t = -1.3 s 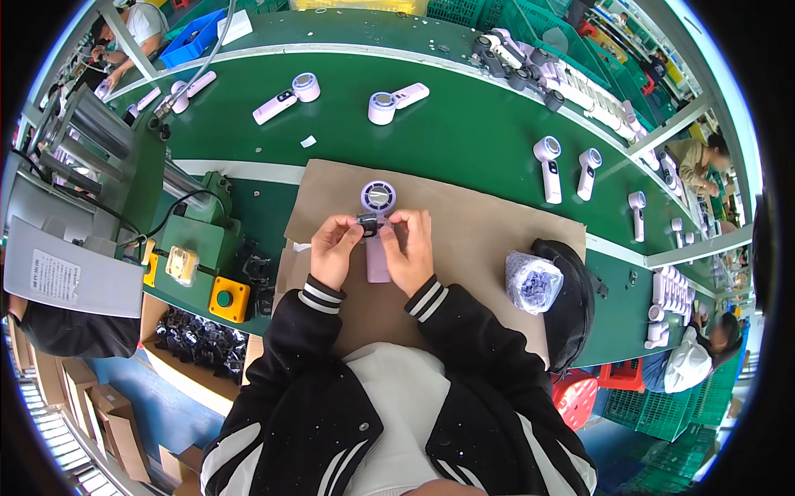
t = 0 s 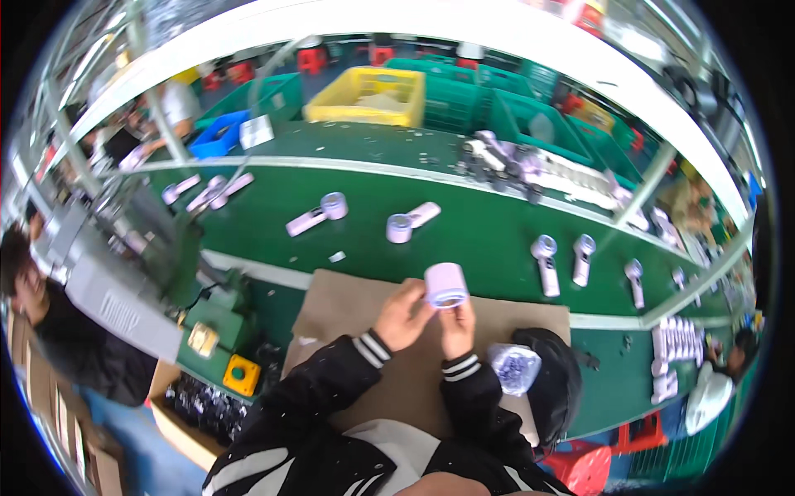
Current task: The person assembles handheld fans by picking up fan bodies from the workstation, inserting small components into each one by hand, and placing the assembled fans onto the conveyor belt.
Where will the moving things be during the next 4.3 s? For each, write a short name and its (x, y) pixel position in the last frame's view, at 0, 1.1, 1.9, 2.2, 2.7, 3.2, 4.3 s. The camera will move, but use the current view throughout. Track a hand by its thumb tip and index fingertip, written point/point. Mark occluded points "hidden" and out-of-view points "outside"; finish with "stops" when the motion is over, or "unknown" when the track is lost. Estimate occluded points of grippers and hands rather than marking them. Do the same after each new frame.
lilac handheld fan: (445, 288) (514, 224) stops
lilac handheld fan: (411, 221) (429, 227) (471, 265) (431, 283) (411, 321) stops
left hand: (432, 305)/(433, 292) (412, 251)/(412, 243) (443, 284)/(446, 263) (429, 297)/(426, 281) (395, 316)/(391, 302) (278, 339)/(276, 330) (279, 349)/(278, 339)
right hand: (442, 306)/(444, 291) (447, 217)/(464, 203) (507, 244)/(494, 240) (535, 261)/(522, 252) (524, 350)/(522, 345) (513, 357)/(513, 354) (434, 340)/(426, 331)

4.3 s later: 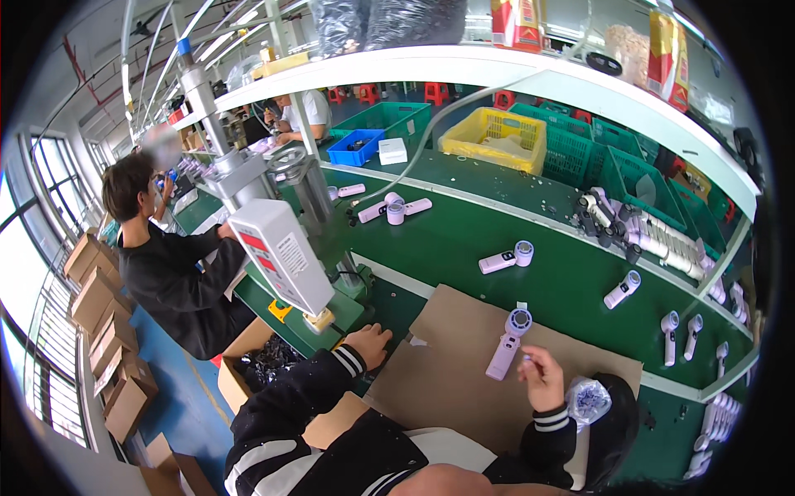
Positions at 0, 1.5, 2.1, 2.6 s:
left hand: (383, 346)/(385, 337) (506, 339)/(508, 335) (503, 340)/(505, 335) (499, 343)/(500, 338)
right hand: (529, 364)/(526, 354) (512, 354)/(516, 343) stops

